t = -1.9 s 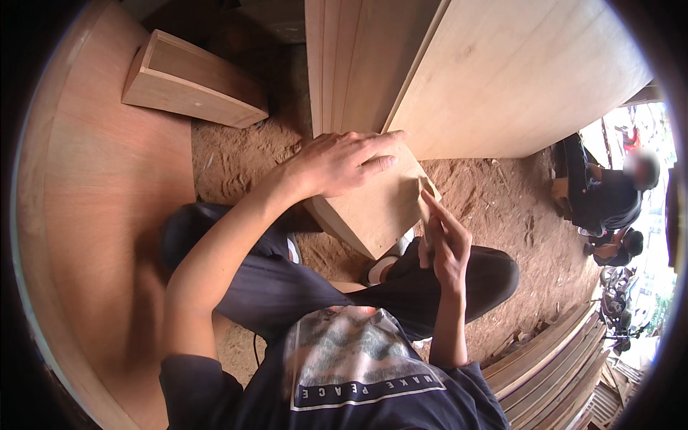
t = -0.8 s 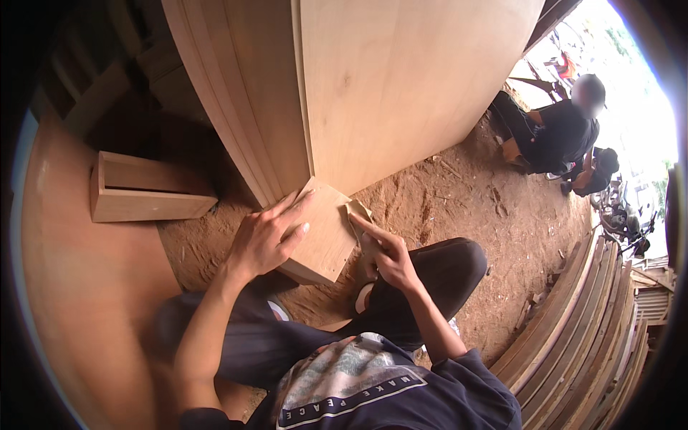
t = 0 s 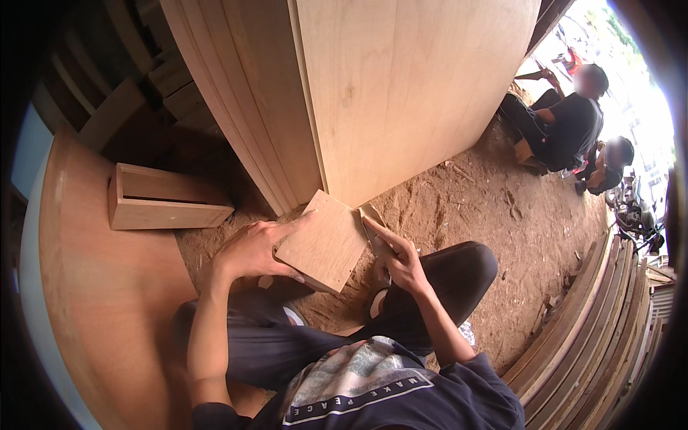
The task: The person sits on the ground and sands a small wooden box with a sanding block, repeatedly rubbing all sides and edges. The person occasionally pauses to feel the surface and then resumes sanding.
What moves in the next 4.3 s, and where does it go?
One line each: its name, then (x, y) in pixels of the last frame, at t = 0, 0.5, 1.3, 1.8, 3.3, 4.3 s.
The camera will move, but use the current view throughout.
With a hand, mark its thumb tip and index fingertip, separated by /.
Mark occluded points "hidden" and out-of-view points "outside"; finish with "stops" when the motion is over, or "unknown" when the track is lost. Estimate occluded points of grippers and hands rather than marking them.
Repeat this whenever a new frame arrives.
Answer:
folded sandpaper: (371, 228) (352, 246) (357, 234) (367, 224) (345, 277) (395, 219)
left hand: (299, 281)/(314, 211) (294, 272)/(307, 210) (298, 271)/(307, 213) (301, 270)/(312, 209) (310, 258)/(318, 202) (306, 262)/(318, 203)
right hand: (373, 256)/(360, 226) (367, 262)/(348, 238) (378, 263)/(355, 234) (368, 253)/(357, 227) (353, 285)/(341, 279) (394, 230)/(388, 211)

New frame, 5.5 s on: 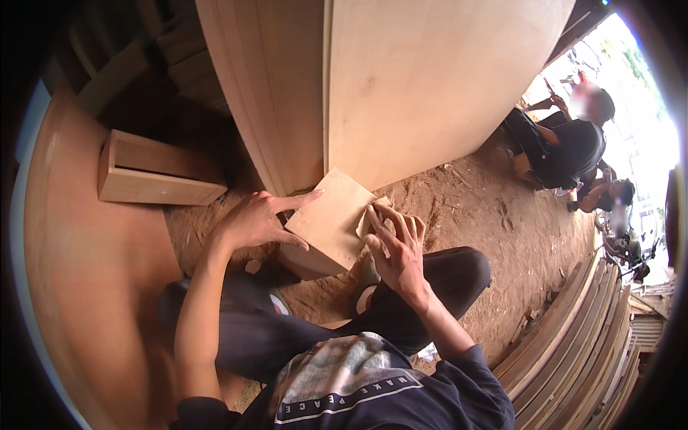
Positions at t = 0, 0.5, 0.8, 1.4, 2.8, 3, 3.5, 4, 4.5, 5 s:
folded sandpaper: (372, 218) (356, 247) (352, 240) (342, 250) (365, 211) (336, 249) (353, 214) (340, 219) (353, 209) (358, 187)
left hand: (303, 253)/(319, 192) (304, 252)/(319, 192) (301, 251)/(316, 192) (300, 250)/(317, 193) (292, 252)/(309, 194) (291, 251)/(309, 195) (300, 248)/(311, 193) (305, 243)/(291, 210) (306, 236)/(304, 203) (308, 235)/(307, 202)
right hand: (361, 249)/(364, 218) (342, 276)/(346, 255) (343, 275)/(345, 249) (347, 272)/(339, 256) (367, 231)/(359, 221) (345, 268)/(336, 257) (359, 233)/(347, 223) (348, 245)/(335, 233) (362, 222)/(350, 209) (357, 216)/(344, 198)

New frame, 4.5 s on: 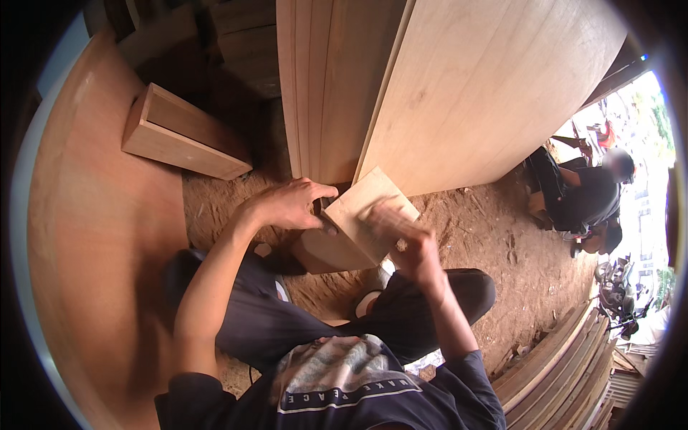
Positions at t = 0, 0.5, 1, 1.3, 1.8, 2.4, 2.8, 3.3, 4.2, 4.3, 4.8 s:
folded sandpaper: (382, 213) (392, 193) (343, 208) (349, 207) (378, 168) (341, 207) (357, 195) (367, 183) (358, 205) (344, 214) (342, 218)
left hand: (331, 230)/(334, 197) (333, 230)/(338, 197) (330, 233)/(334, 200) (331, 236)/(334, 207) (334, 233)/(333, 212) (328, 233)/(331, 219) (324, 234)/(325, 220) (322, 238)/(329, 220) (318, 239)/(326, 224) (315, 239)/(322, 224) (305, 222)/(314, 216)
right hand: (388, 227)/(380, 212) (384, 220)/(376, 201) (361, 231)/(349, 215) (362, 218)/(350, 201) (372, 195)/(361, 175) (360, 224)/(347, 207) (364, 219)/(351, 198) (362, 217)/(349, 197) (360, 227)/(356, 209) (354, 236)/(350, 219) (342, 251)/(337, 230)

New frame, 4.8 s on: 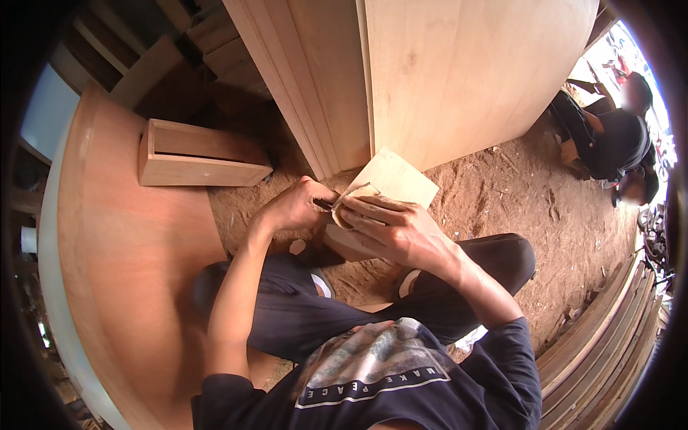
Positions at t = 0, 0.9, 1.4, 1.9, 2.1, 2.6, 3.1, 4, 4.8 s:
small wooden box with square end panel: (378, 199) (368, 213) (375, 198) (370, 198) (367, 202) (363, 208) (366, 207) (375, 200) (372, 201)
folded sandpaper: (351, 203) (385, 170) (347, 222) (373, 198) (382, 193) (391, 188) (402, 167) (369, 225) (381, 237)
right hand: (358, 237)/(348, 216) (388, 201)/(374, 182) (364, 248)/(350, 232) (387, 220)/(378, 202) (386, 224)/(378, 208) (394, 213)/(386, 198) (393, 203)/(388, 187) (390, 256)/(377, 237) (383, 269)/(371, 251)

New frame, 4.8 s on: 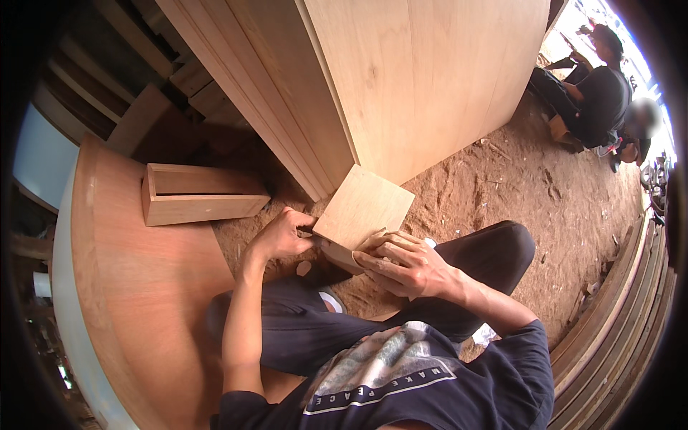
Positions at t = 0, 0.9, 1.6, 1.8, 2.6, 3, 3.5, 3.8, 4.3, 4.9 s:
folded sandpaper: (371, 245) (372, 242) (375, 234) (383, 220) (385, 214) (390, 222) (377, 249) (416, 206) (399, 231) (397, 210)
left hand: (320, 242)/(321, 230) (319, 240)/(325, 227) (316, 241)/(321, 229) (317, 238)/(324, 225) (311, 243)/(319, 232) (316, 237)/(321, 225) (312, 230)/(316, 222) stops
right hand: (378, 275)/(362, 259) (371, 279)/(372, 260) (384, 269)/(370, 242) (389, 249)/(380, 227) (394, 230)/(387, 219) (394, 238)/(395, 232) (387, 252)/(378, 256) (432, 205)/(421, 204) (391, 242)/(396, 234) (396, 221)/(400, 216)

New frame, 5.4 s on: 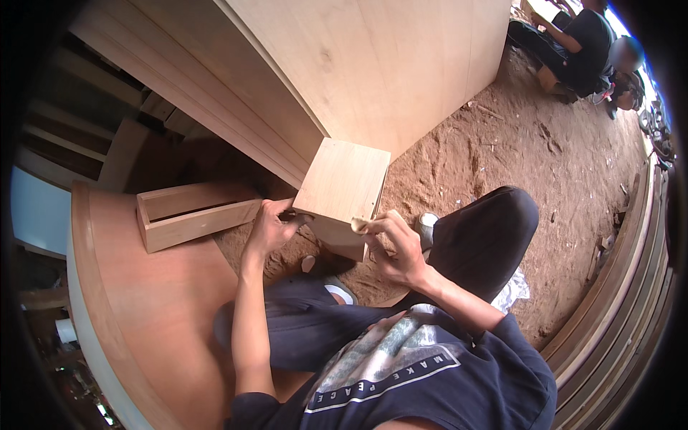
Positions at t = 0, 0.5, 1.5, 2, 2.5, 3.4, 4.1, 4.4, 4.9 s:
small wooden box with square end panel: (341, 190) (346, 194) (352, 197) (349, 210) (344, 218) (344, 212) (343, 215) (345, 209) (334, 218)
folded sandpaper: (362, 226) (376, 184) (386, 182) (384, 186) (393, 187) (440, 184) (415, 183) (376, 212) (378, 181)
left hand: (302, 218)/(309, 206) (323, 223)/(317, 206) (364, 244)/(360, 214) (373, 249)/(356, 190) (360, 222)/(330, 164) (390, 267)/(384, 198) (390, 255)/(382, 202) (380, 252)/(358, 238) (359, 215)/(356, 181)
right hand: (368, 235)/(369, 227) (382, 199)/(378, 184) (397, 196)/(389, 186) (394, 188)/(395, 186) (399, 182)/(396, 184) (445, 170)/(435, 172) (416, 188)/(412, 175) (392, 222)/(377, 211) (401, 209)/(376, 185)

